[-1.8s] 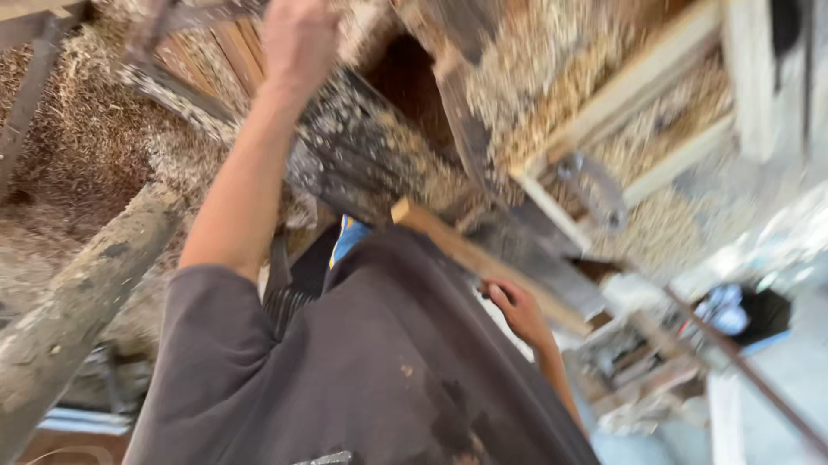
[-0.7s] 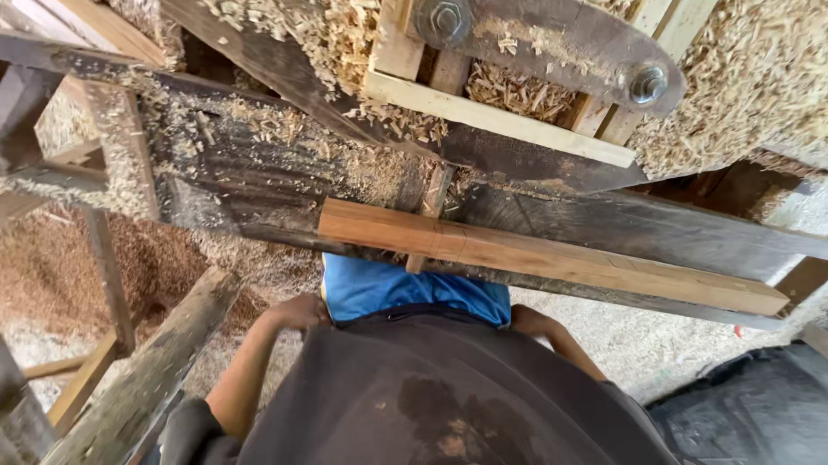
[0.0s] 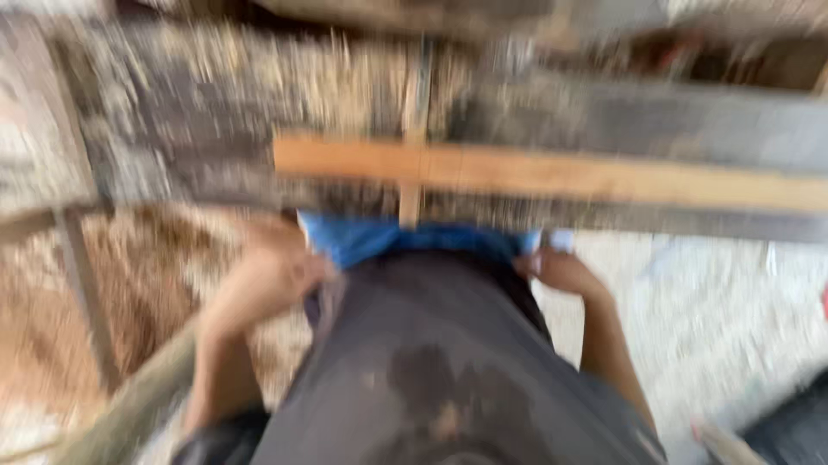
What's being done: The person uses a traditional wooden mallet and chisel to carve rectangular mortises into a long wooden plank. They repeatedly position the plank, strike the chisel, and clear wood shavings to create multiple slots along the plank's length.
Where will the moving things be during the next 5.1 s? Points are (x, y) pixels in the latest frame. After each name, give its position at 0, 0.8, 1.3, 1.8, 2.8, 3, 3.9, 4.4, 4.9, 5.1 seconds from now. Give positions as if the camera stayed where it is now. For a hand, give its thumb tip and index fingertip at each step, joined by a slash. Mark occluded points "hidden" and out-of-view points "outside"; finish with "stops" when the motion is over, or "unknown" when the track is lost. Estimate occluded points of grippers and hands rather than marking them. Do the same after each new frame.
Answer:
long wooden plank: (589, 176) (556, 179) (549, 217) (543, 197) (538, 187) (542, 187) (556, 183) (554, 173) (557, 156) (559, 175)
left hand: (316, 262)/(318, 264) (252, 125)/(282, 115) (214, 185)/(217, 115) (351, 193)/(332, 142) (335, 157)/(327, 127) (335, 157)/(330, 127) (343, 153)/(332, 113) (335, 150)/(334, 101) (341, 151)/(331, 96) (337, 156)/(330, 109)
right hand: (516, 255)/(520, 255) (472, 196)/(518, 151) (476, 213)/(515, 176) (490, 216)/(529, 168) (496, 188)/(527, 163) (494, 186)/(528, 162) (501, 183)/(537, 158) (499, 169)/(536, 142) (495, 162)/(534, 131) (493, 173)/(532, 142)

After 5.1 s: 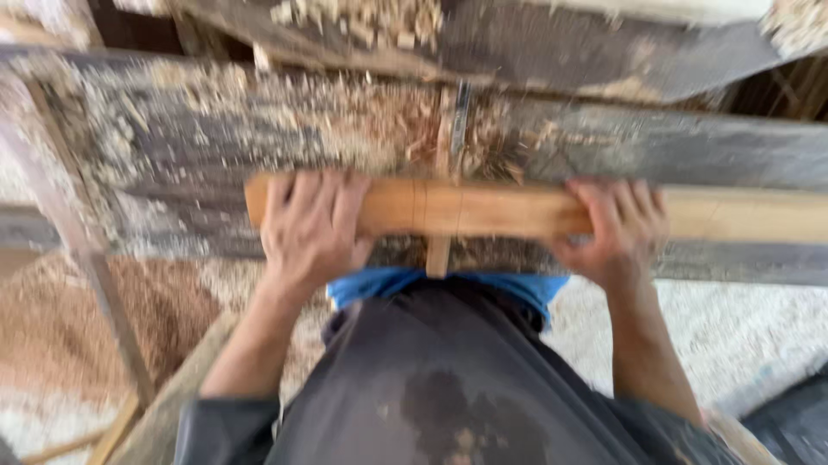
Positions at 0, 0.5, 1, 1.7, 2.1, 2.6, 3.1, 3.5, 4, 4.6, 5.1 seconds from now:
long wooden plank: (602, 212) (587, 211) (583, 203) (588, 203) (589, 198) (585, 191) (592, 196) (596, 203) (594, 201) (596, 187) (596, 207)
left hand: (363, 205)/(356, 163) (380, 226)/(363, 184) (367, 216)/(365, 181) (382, 217)/(364, 176) (366, 211)/(368, 177) (366, 200)/(368, 168) (370, 218)/(364, 177) (375, 222)/(377, 185) (372, 213)/(379, 178) (378, 199)/(374, 165) (368, 220)/(366, 174)
right hand: (531, 216)/(576, 183) (543, 235)/(580, 203) (547, 235)/(582, 200) (548, 228)/(583, 196) (552, 231)/(587, 197) (554, 226)/(590, 191) (558, 220)/(591, 188) (562, 236)/(593, 204) (558, 237)/(592, 203) (565, 219)/(598, 185) (560, 214)/(594, 185)

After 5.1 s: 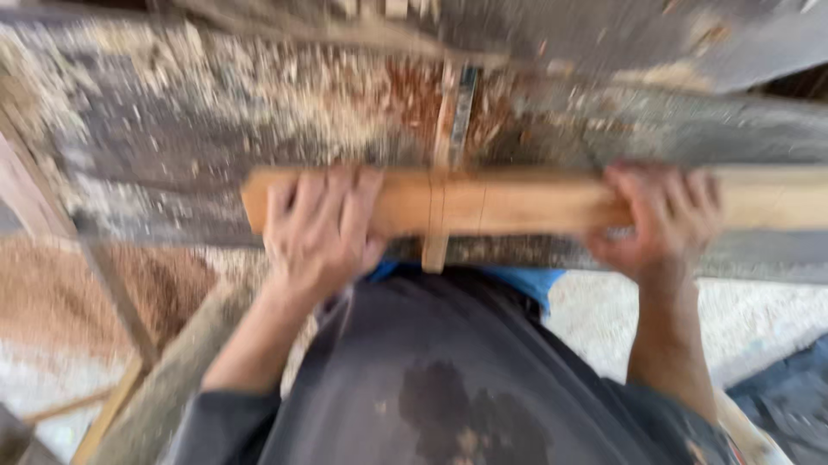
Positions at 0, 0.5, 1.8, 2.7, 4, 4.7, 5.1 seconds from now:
long wooden plank: (618, 201) (611, 206) (620, 193) (629, 179) (630, 192) (636, 176) (630, 198)
left hand: (360, 205)/(358, 154) (373, 231)/(336, 182) (360, 210)/(341, 173) (357, 195)/(335, 157) (374, 207)/(355, 167) (362, 190)/(347, 150) (364, 191)/(345, 154)
right hand: (574, 203)/(616, 171) (584, 227)/(615, 197) (587, 235)/(626, 195) (611, 201)/(631, 169) (598, 233)/(636, 191) (609, 199)/(637, 168) (604, 200)/(625, 175)

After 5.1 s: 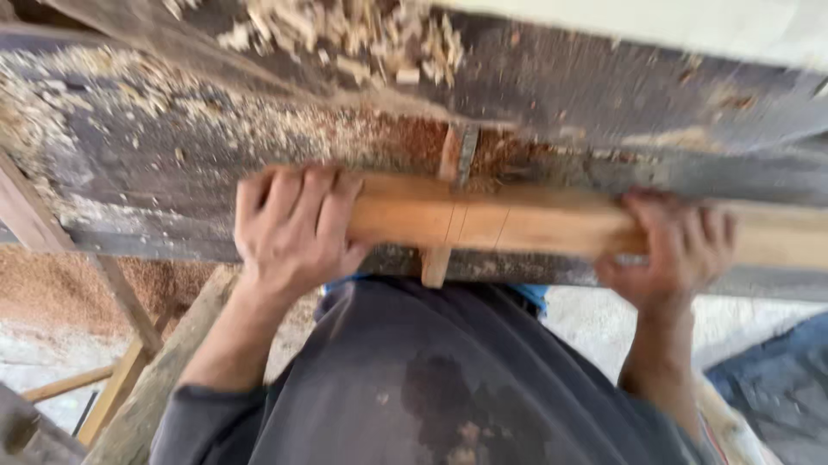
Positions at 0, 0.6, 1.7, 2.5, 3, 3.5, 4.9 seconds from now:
long wooden plank: (642, 225) (628, 234) (604, 215) (635, 208) (627, 212) (608, 211) (621, 288)
left hand: (364, 206)/(344, 168) (352, 206)/(332, 160) (328, 186)/(298, 151) (353, 189)/(337, 151) (330, 188)/(312, 145) (329, 192)/(309, 151) (370, 259)/(343, 253)
right hand: (612, 217)/(636, 190) (583, 229)/(616, 206) (554, 219)/(599, 190) (593, 213)/(626, 188) (552, 227)/(605, 187) (543, 215)/(596, 189) (532, 273)/(600, 260)

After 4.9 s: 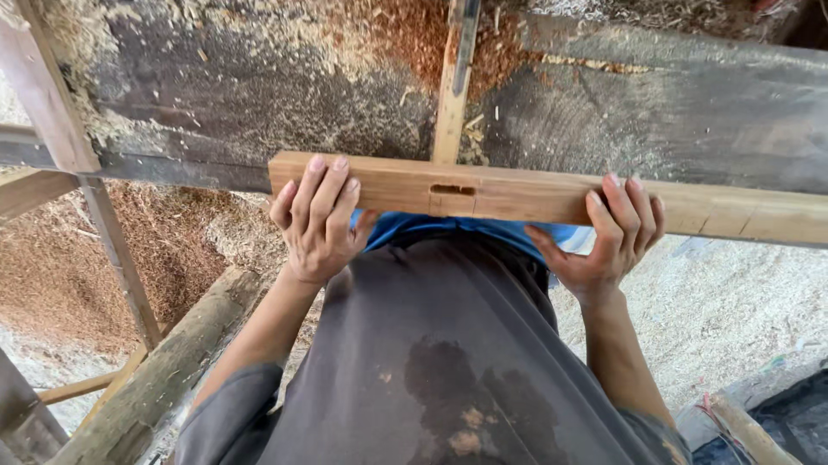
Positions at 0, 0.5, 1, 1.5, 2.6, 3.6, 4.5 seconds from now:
long wooden plank: (627, 204) (639, 195) (468, 149) (460, 182) (473, 176) (466, 177) (456, 203)
left hand: (378, 190)/(352, 172) (446, 228)/(411, 172) (479, 173)/(498, 132) (470, 195)/(484, 154) (469, 190)/(483, 151) (459, 192)/(473, 147) (412, 220)/(397, 172)
right hand: (539, 220)/(605, 195) (592, 216)/(673, 173) (507, 175)/(544, 132) (464, 189)/(511, 168) (468, 184)/(504, 161) (466, 182)/(503, 159) (481, 237)/(505, 184)

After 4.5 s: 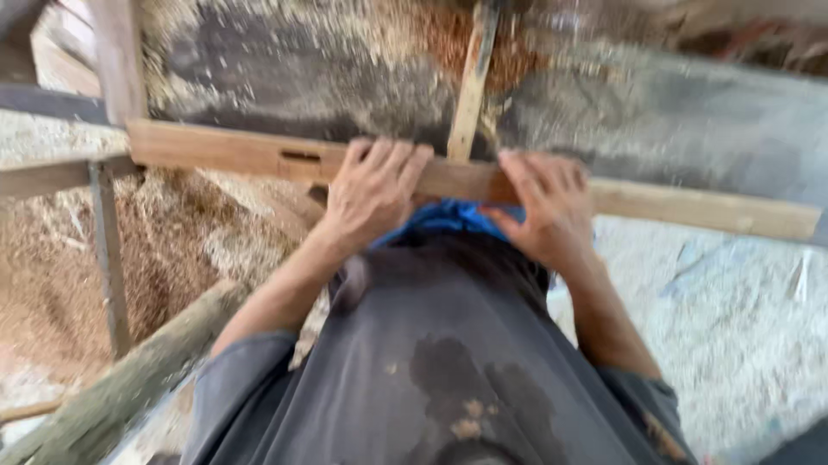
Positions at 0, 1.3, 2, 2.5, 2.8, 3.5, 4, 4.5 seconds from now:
long wooden plank: (474, 181) (428, 137) (379, 121) (382, 115) (391, 122) stops
left hand: (433, 194)/(426, 143) (418, 164)/(406, 90) (401, 120)/(400, 93) (395, 113)/(395, 88) (386, 127)/(365, 76) (353, 106)/(351, 87) (347, 108)/(350, 88) (357, 102)/(353, 80)
right hand: (492, 222)/(517, 165) (520, 179)/(558, 129) (518, 160)/(549, 135) (524, 161)/(548, 139) (540, 160)/(560, 140) (552, 155)/(570, 143) (558, 156)/(571, 139) (553, 146)/(572, 128)

